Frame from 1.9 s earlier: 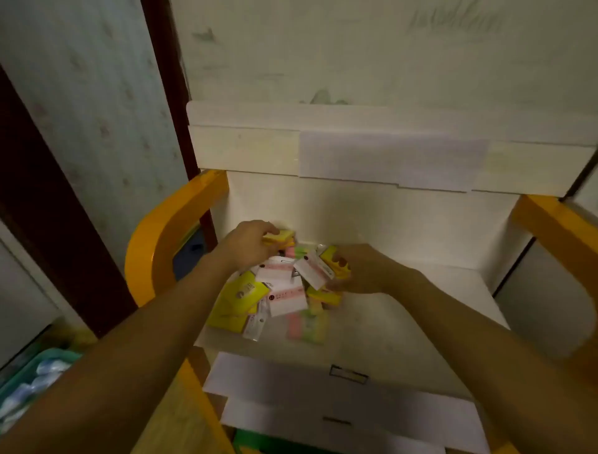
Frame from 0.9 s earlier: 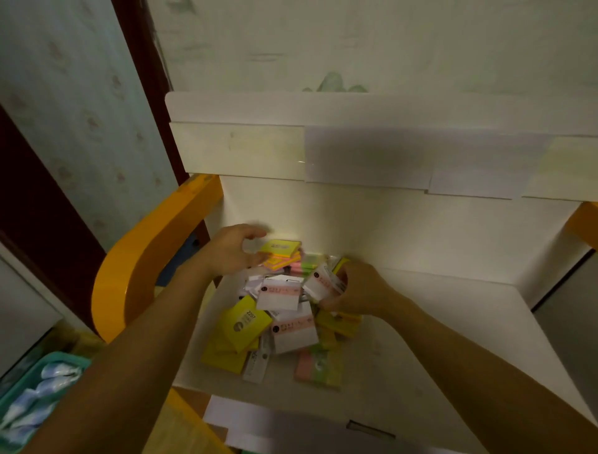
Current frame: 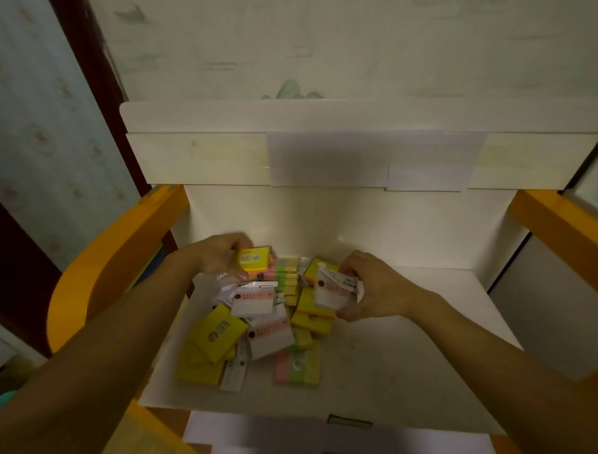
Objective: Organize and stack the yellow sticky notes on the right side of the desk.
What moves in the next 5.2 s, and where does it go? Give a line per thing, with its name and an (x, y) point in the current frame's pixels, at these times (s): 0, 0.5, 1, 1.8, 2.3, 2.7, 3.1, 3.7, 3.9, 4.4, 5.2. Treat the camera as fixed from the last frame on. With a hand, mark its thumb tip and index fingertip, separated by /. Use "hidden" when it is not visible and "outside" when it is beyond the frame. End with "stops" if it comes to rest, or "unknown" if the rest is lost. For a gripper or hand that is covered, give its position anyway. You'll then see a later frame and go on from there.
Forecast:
white sticky note pack with pink stripe: (335, 288) (408, 274) (448, 285) (386, 288) stops
yellow sticky note pack: (254, 258) (317, 245) (353, 254) (338, 263) (372, 252) (435, 265) (468, 294) (457, 299) stops
yellow sticky note pack: (317, 270) (317, 270) (317, 270) (317, 270) (317, 270) (317, 270) (317, 270) (317, 270) (317, 270) (322, 272) (332, 261)
left hand: (237, 281)/(244, 257) (314, 270)/(316, 227) (348, 277)/(351, 237) (326, 289)/(332, 247) (359, 276)/(369, 235) (414, 286)/(428, 257) (438, 304)/(452, 295) (409, 280)/(433, 260) (365, 268)/(377, 247) (253, 279)/(257, 252) (250, 313)/(264, 278)
right hand: (338, 315)/(342, 279) (410, 300)/(409, 264) (453, 311)/(447, 271) (389, 309)/(382, 278) (390, 285)/(394, 235) (460, 273)/(478, 231) (501, 306)/(521, 265) (471, 314)/(489, 275) (406, 299)/(417, 258) (305, 296)/(320, 267) (331, 292)/(337, 245)

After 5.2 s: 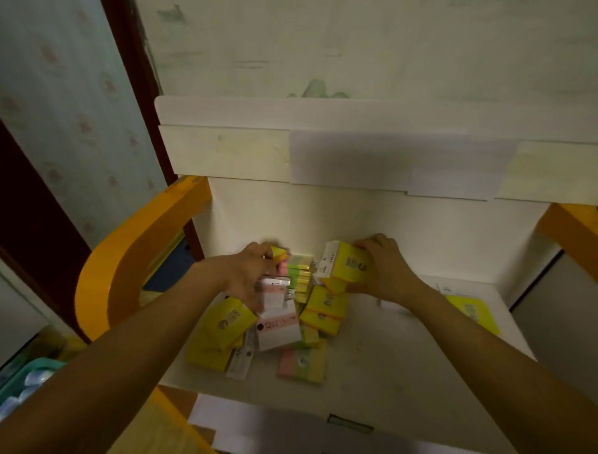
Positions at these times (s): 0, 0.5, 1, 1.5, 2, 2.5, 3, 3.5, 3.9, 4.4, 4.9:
yellow sticky note pack: (348, 263) (425, 261) (512, 275) (484, 296) (468, 305) (471, 302) (472, 308) stops
white sticky note pack with pink stripe: (272, 293) (287, 275) (380, 262) (379, 273) (373, 273) (404, 281) (404, 294) stops
left hand: (261, 306)/(278, 273) (275, 293)/(287, 266) (376, 283)/(385, 242) (376, 295)/(389, 243) (369, 294)/(381, 245) (398, 298)/(410, 254) (408, 317)/(415, 268) (314, 270)/(319, 230) (249, 299)/(250, 261) (240, 315)/(239, 275) (213, 341)/(253, 303)
right hand: (343, 293)/(353, 247) (411, 290)/(433, 254) (483, 281)/(521, 281) (458, 292)/(506, 306) (446, 302)/(494, 310) (462, 291)/(510, 294) (473, 299)/(515, 289) (384, 284)/(411, 259) (309, 296)/(324, 268) (289, 322)/(294, 283) (278, 336)/(281, 291)

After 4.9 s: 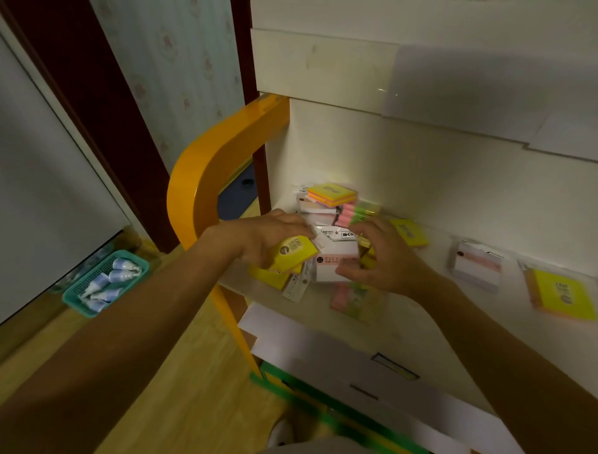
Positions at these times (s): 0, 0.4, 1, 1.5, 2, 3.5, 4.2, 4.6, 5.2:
yellow sticky note pack: (292, 251) (289, 225) (284, 219) (358, 213) (430, 233) (582, 297) stops
white sticky note pack with pink stripe: (335, 261) (337, 260) (341, 253) (441, 249) (590, 268) outside (498, 246) (487, 259) (490, 250)
left hand: (273, 262)/(315, 236) (281, 252)/(296, 201) (283, 249)/(286, 194) (351, 242)/(365, 193) (421, 261)/(438, 211) (583, 322)/(570, 273) (420, 200)/(433, 186) (394, 199)/(406, 185) (334, 199)/(335, 185)
right hand: (339, 269)/(347, 229) (344, 268)/(351, 223) (343, 280)/(341, 242) (431, 281)/(442, 228) (572, 304)/outside outside (483, 276)/(491, 245) (475, 291)/(484, 260) (418, 239)/(432, 196)

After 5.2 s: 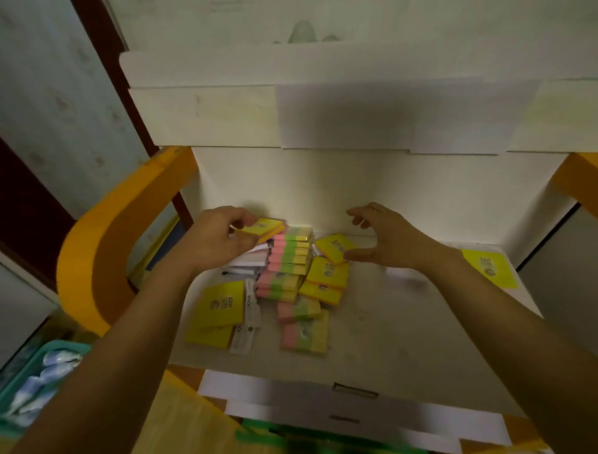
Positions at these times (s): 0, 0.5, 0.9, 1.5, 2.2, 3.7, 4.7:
pink, green and yellow striped sticky note pack: (293, 233) (293, 233) (291, 235) (299, 238) (353, 236) (408, 332) hidden
pink, green and yellow striped sticky note pack: hidden hidden hidden (286, 250) (286, 250) (349, 266) (416, 333)
left hand: (256, 237)/(255, 223) (235, 253)/(235, 240) (233, 248)/(231, 244) (233, 246)/(235, 241) (288, 247)/(296, 226) (341, 296)/(348, 245) (414, 361)/(415, 303)
right hand: (344, 256)/(347, 212) (300, 236)/(308, 216) (284, 243)/(298, 239) (296, 254)/(311, 229) (350, 262)/(356, 220) (413, 363)/(406, 308) (468, 363)/(456, 279)

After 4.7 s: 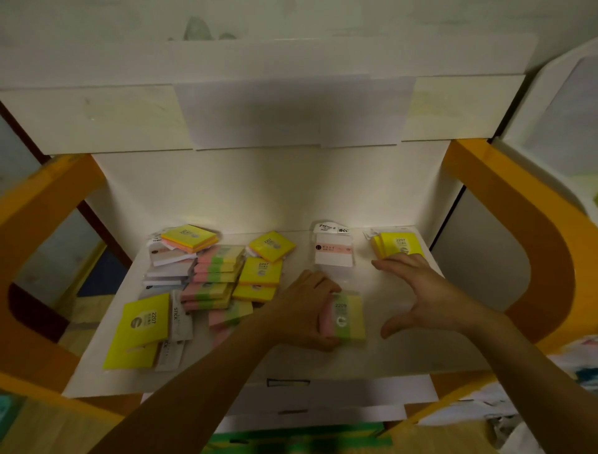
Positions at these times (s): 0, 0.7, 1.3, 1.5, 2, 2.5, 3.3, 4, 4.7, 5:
yellow sticky note pack: (271, 246) (271, 246) (260, 243) (257, 228) (259, 265) (354, 259) (419, 286) (399, 235) (400, 238) hidden
yellow sticky note pack: (144, 320) (144, 320) (136, 322) (140, 321) (150, 318) (211, 261) (260, 247) (257, 248) (341, 218) (409, 216)
left hand: (341, 343)/(340, 288) (168, 329)/(174, 298) (122, 349)/(125, 316) (136, 341)/(132, 290) (154, 348)/(149, 290) (230, 278)/(200, 259) (277, 269)/(247, 237) (274, 264)/(237, 235) (362, 230)/(319, 218) (425, 224)/(379, 208)
right hand: (380, 335)/(370, 260) (316, 289)/(317, 254) (249, 256)/(274, 249) (241, 248)/(271, 230) (259, 296)/(250, 244) (353, 293)/(346, 239) (398, 287)/(442, 286) (376, 233)/(428, 242) (413, 243)/(446, 247) (431, 288)/(458, 276)

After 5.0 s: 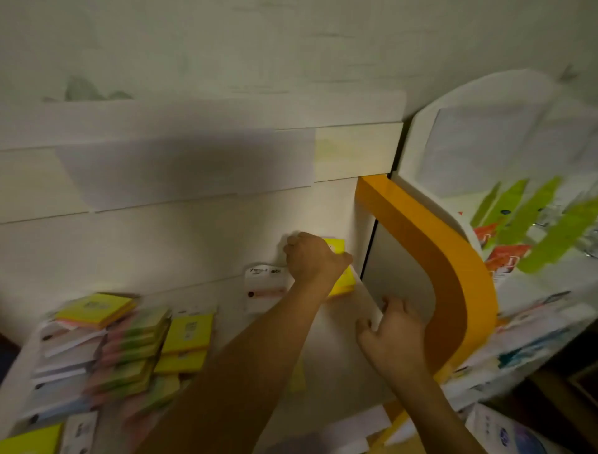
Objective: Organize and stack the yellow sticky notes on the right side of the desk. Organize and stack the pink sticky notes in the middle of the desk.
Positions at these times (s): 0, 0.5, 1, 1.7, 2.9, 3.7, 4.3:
yellow sticky note pack: (335, 249) (345, 264) (336, 272) stops
yellow sticky note pack: (188, 332) (188, 332) (189, 332) (189, 332) (215, 325) (211, 313) (300, 283)
pink, green and yellow striped sticky note pack: (138, 323) (138, 323) (138, 323) (138, 323) (143, 322) (136, 298) (204, 321)
left hand: (349, 256)/(308, 245) (359, 265)/(312, 254) (255, 285)/(231, 270) (55, 371)/(22, 360) (135, 341)/(136, 320) (133, 335)/(125, 276) (202, 356)/(198, 296)
right hand: (362, 320)/(384, 302) (363, 326)/(384, 306) (309, 322)/(331, 298) (166, 356)/(192, 314) (208, 357)/(221, 313) (208, 348)/(204, 289) (299, 319)/(297, 264)

